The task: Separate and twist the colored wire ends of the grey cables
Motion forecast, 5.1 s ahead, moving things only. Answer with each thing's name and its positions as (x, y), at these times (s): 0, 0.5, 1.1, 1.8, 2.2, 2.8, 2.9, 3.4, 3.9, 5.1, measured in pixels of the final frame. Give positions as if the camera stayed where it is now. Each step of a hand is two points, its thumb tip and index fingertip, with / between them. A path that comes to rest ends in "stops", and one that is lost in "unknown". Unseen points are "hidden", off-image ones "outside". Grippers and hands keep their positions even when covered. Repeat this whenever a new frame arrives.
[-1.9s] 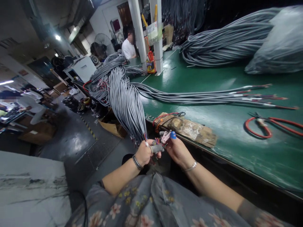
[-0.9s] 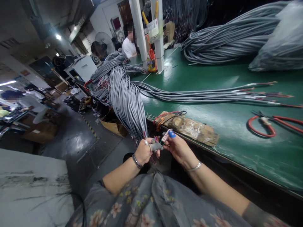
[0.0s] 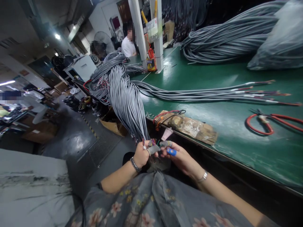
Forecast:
grey cable with colored wire ends: (148, 146) (151, 146) (149, 143) (149, 145) (150, 153) (144, 160) (143, 162) (139, 153) (148, 149) (159, 156)
left hand: (160, 146)/(157, 151) (163, 149)/(158, 156) (163, 140)/(162, 148) (162, 144)/(159, 150) (156, 163)/(160, 155) (151, 157)/(152, 152) (151, 157)/(151, 152) (147, 154)/(148, 149) (159, 155)/(161, 154) (163, 160)/(162, 163)
right hand: (166, 148)/(163, 145) (162, 144)/(163, 147) (172, 130)/(164, 136) (177, 132)/(167, 137) (168, 151)/(165, 148) (164, 155)/(162, 152) (159, 156)/(158, 154) (142, 159)/(145, 158) (151, 153)/(153, 155) (164, 155)/(166, 158)

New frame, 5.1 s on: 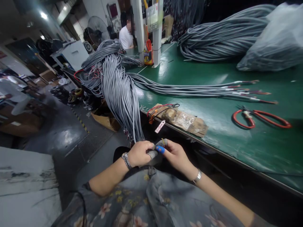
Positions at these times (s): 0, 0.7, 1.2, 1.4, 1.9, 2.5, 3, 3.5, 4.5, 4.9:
grey cable with colored wire ends: (151, 148) (147, 144) (145, 141) (145, 141) (145, 142) (144, 141) (146, 140) stops
left hand: (154, 153)/(153, 155) (156, 150)/(153, 152) (153, 139)/(151, 145) (155, 141)/(151, 147) (155, 142)/(151, 148) (151, 140)/(149, 144) (158, 142)/(152, 145) (158, 141)/(154, 143) (157, 136)/(153, 142) (158, 137)/(153, 143)
right hand: (155, 147)/(157, 150) (152, 145)/(156, 147) (153, 141)/(155, 144) (151, 141)/(153, 141) (151, 140)/(154, 143) (152, 141)/(155, 144) (163, 124)/(156, 131) (165, 121)/(157, 125) (164, 122)/(156, 127) (168, 122)/(158, 124)

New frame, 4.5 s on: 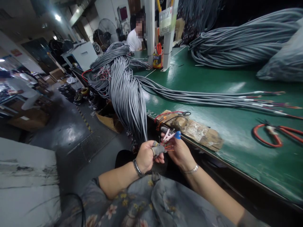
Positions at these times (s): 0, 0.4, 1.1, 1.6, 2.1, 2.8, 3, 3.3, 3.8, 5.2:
grey cable with colored wire ends: (152, 146) (153, 146) (152, 145) (153, 146) (153, 145) (153, 154) (153, 151) (154, 152) (151, 148) (153, 147)
left hand: (166, 145)/(160, 151) (166, 146)/(160, 152) (165, 145)/(159, 150) (164, 147)/(159, 152) (164, 146)/(159, 151) (169, 162)/(162, 162) (167, 155)/(160, 159) (170, 158)/(162, 161) (162, 149)/(158, 153) (167, 147)/(160, 153)
right hand: (174, 131)/(163, 135) (178, 131)/(166, 132) (176, 131)/(164, 133) (176, 131)/(166, 131) (177, 131)/(164, 131) (158, 153)/(161, 155) (165, 152)/(163, 152) (162, 153)/(163, 154) (162, 150)/(163, 153) (177, 129)/(166, 136)

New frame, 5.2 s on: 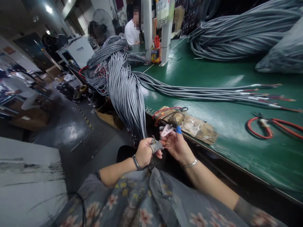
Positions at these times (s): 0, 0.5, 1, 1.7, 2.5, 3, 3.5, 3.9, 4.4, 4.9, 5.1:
left hand: (164, 142)/(158, 147) (163, 139)/(158, 143) (162, 139)/(157, 144) (162, 146)/(156, 150) (162, 148)/(156, 154) (164, 140)/(159, 146) (165, 139)/(160, 144) (164, 141)/(159, 147) (164, 138)/(158, 144) (163, 139)/(157, 145) (162, 141)/(156, 147)
right hand: (174, 125)/(164, 131) (174, 128)/(165, 133) (169, 125)/(163, 126) (163, 144)/(160, 146) (161, 143)/(164, 145) (169, 129)/(162, 135) (172, 126)/(160, 129) (176, 125)/(163, 129) (174, 128)/(164, 132) (170, 126)/(163, 129) (172, 130)/(161, 135)

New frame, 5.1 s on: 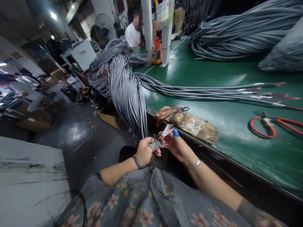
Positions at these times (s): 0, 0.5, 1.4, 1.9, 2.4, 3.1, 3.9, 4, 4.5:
grey cable with colored wire ends: (151, 141) (154, 147) (151, 143) (150, 142) (152, 140) (151, 142) (152, 139) (152, 139) (152, 142)
left hand: (163, 141)/(157, 146) (166, 151)/(162, 155) (162, 144)/(161, 153) (159, 141)/(158, 146) (164, 140)/(161, 145) (164, 143)/(161, 148) (165, 138)/(161, 143) (164, 138)/(161, 143) (164, 143)/(160, 147)
right hand: (173, 130)/(163, 135) (162, 146)/(162, 148) (159, 141)/(161, 144) (160, 142)/(162, 145) (173, 128)/(163, 133) (173, 126)/(166, 131) (170, 126)/(165, 128) (170, 126)/(164, 128) (174, 125)/(164, 132)

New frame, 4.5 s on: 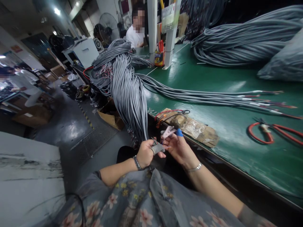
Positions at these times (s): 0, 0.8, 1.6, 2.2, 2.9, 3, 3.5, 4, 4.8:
grey cable with colored wire ends: (152, 143) (152, 140) (153, 147) (153, 147) (152, 141) (152, 140) (152, 141) (152, 139) (145, 149)
left hand: (164, 144)/(160, 148) (164, 142)/(161, 146) (162, 153)/(160, 156) (164, 150)/(161, 156) (164, 141)/(162, 147) (165, 141)/(162, 147) (166, 143)/(161, 149) (164, 139)/(160, 145) (149, 158)/(151, 157)
right hand: (175, 127)/(164, 134) (170, 129)/(165, 131) (159, 147)/(160, 148) (159, 144)/(160, 146) (173, 130)/(165, 136) (173, 129)/(164, 135) (176, 127)/(165, 132) (171, 128)/(165, 132) (179, 149)/(176, 153)

